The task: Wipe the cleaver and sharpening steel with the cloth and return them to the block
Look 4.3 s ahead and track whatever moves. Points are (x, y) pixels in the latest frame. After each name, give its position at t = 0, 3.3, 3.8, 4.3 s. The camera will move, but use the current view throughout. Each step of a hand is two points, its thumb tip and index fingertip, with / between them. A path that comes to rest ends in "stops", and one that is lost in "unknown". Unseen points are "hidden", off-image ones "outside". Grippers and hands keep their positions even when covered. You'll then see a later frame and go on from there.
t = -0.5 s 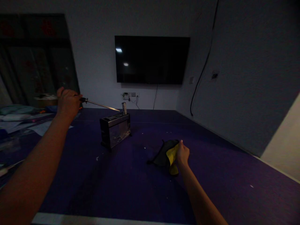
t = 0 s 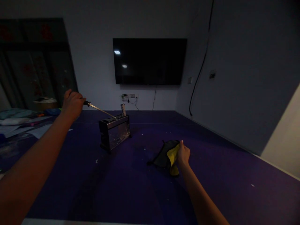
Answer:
black-handled sharpening steel: (94, 107) (116, 111) (116, 111) (116, 107)
yellow and grey cloth: (169, 157) (204, 173) stops
left hand: (84, 101)/(86, 101) (112, 127)/(97, 127) (110, 126)/(100, 126) (107, 123)/(105, 123)
right hand: (181, 141)/(179, 149) (187, 142)/(189, 141) (178, 142)/(179, 143) (177, 140)/(178, 140)

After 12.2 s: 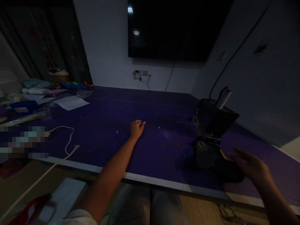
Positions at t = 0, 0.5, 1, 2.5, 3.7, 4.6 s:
yellow and grey cloth: (217, 161) (217, 161) (212, 160) (191, 144) (189, 150) (196, 145)
left hand: (145, 123)/(144, 124) (145, 123)/(144, 124) (184, 152)/(181, 137) (173, 142)/(176, 136) (180, 163)/(182, 142) (177, 147)/(173, 135)
right hand: (226, 155)/(229, 152) (234, 159)/(238, 149) (227, 141)/(229, 130) (209, 144)/(204, 138) (201, 145)/(200, 137) (206, 149)/(203, 145)

